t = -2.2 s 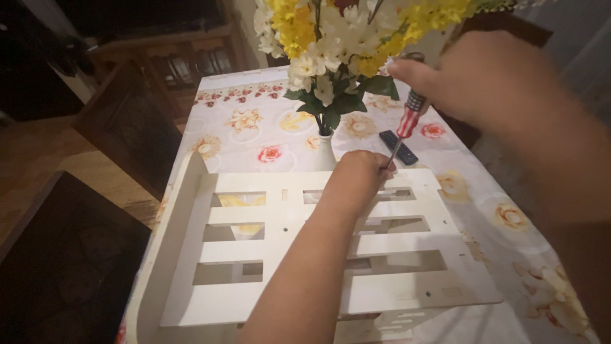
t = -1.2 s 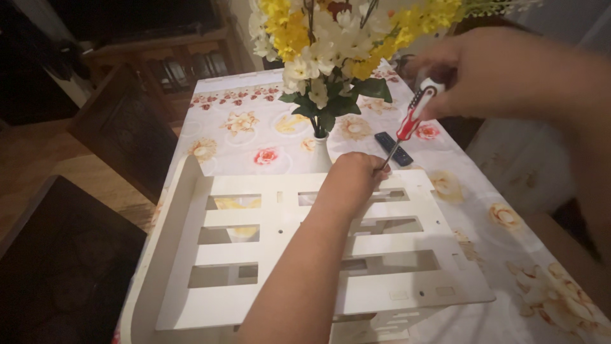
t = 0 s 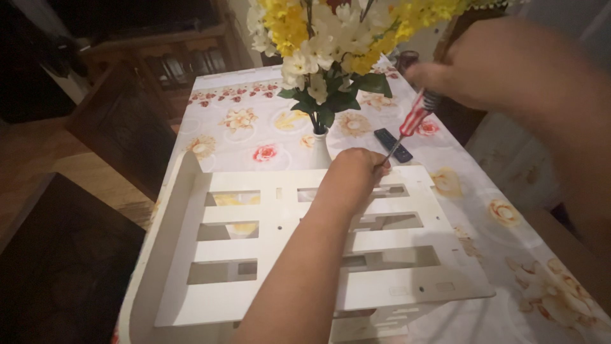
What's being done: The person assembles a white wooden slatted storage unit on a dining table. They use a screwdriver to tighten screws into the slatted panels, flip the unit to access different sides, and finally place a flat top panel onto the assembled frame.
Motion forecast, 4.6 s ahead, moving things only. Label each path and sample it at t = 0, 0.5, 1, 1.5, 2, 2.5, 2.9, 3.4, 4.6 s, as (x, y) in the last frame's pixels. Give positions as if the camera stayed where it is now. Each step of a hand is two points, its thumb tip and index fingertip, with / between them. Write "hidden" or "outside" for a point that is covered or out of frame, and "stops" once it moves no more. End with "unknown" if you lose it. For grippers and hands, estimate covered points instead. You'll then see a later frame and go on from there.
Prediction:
right hand: (416, 78)/(457, 82) (440, 109)/(425, 94) (417, 87)/(473, 120) (418, 89)/(479, 100) (439, 110)/(437, 78) (420, 69)/(475, 90) (435, 103)/(443, 89) (426, 78)/(470, 105) (426, 88)/(461, 93)

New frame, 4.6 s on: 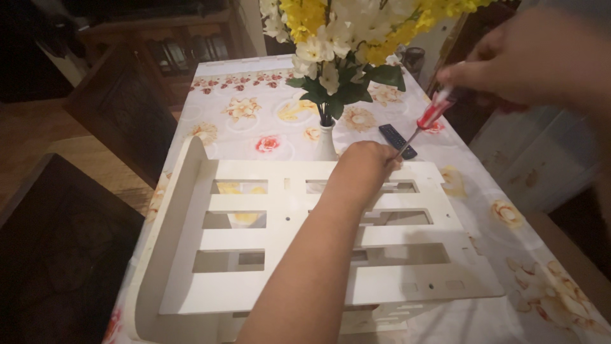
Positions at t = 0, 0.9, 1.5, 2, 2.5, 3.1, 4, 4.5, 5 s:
American flag patterned screwdriver: (431, 115) (429, 115) (430, 114) (429, 111) (425, 113) (428, 113) (475, 218) outside outside
white slatted storage unit: (306, 242) (305, 242) (307, 242) (305, 242) (307, 242) (305, 244) (315, 223) stops
left hand: (398, 164)/(398, 161) (398, 163)/(398, 160) (399, 163)/(400, 159) (399, 163)/(399, 158) (398, 162)/(398, 159) (398, 164)/(398, 160) (382, 194)/(406, 182) outside outside
right hand: (444, 78)/(479, 85) (441, 65)/(493, 92) (450, 79)/(490, 86) (452, 97)/(441, 70) (428, 61)/(485, 80) (441, 71)/(493, 74) (493, 216)/(507, 186) outside outside

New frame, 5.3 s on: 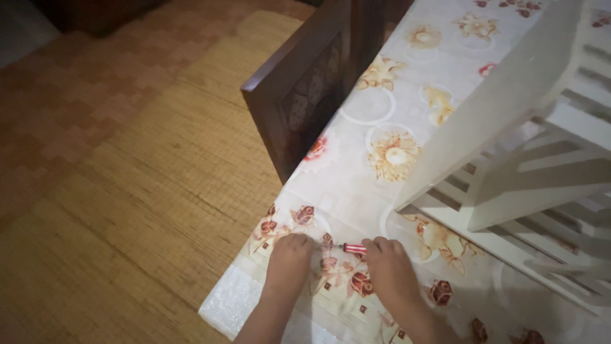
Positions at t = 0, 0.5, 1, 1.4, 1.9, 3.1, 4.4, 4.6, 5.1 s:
American flag patterned screwdriver: (351, 248) (379, 245) stops
white slatted storage unit: (530, 167) (530, 167) (562, 170) outside outside outside outside outside outside
left hand: (307, 252)/(312, 246) (318, 241)/(318, 219) (359, 225)/(357, 205) (395, 181)/(378, 174) (488, 109)/(497, 110) (549, 33)/(535, 41) outside outside outside
right hand: (372, 258)/(365, 240) (407, 199)/(469, 189) (454, 172)/(453, 176) (504, 159)/(491, 173) outside outside outside outside outside

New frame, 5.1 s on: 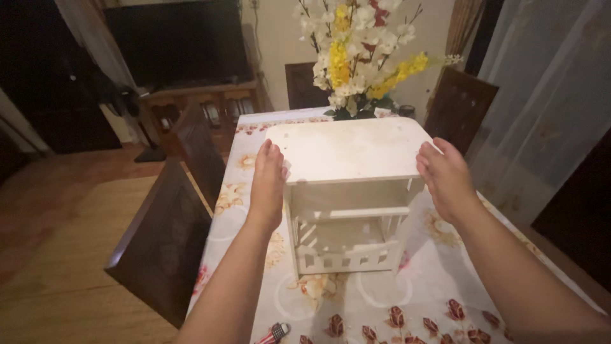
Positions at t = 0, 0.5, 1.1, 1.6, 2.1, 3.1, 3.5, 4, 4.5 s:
left hand: (271, 148)/(272, 140) (263, 147)/(273, 146) (275, 142)/(281, 148) (278, 139)/(286, 157) (281, 140)/(284, 156) (284, 139)/(278, 154) (288, 141)/(274, 153) (299, 146)/(276, 152) (303, 178)/(279, 155)
right hand: (429, 147)/(432, 143) (418, 143)/(423, 141) (409, 142)/(424, 140) (404, 146)/(421, 144) (403, 147)/(421, 146) (404, 147)/(421, 147) (405, 146)/(421, 145) (405, 145)/(421, 147) (464, 159)/(464, 142)

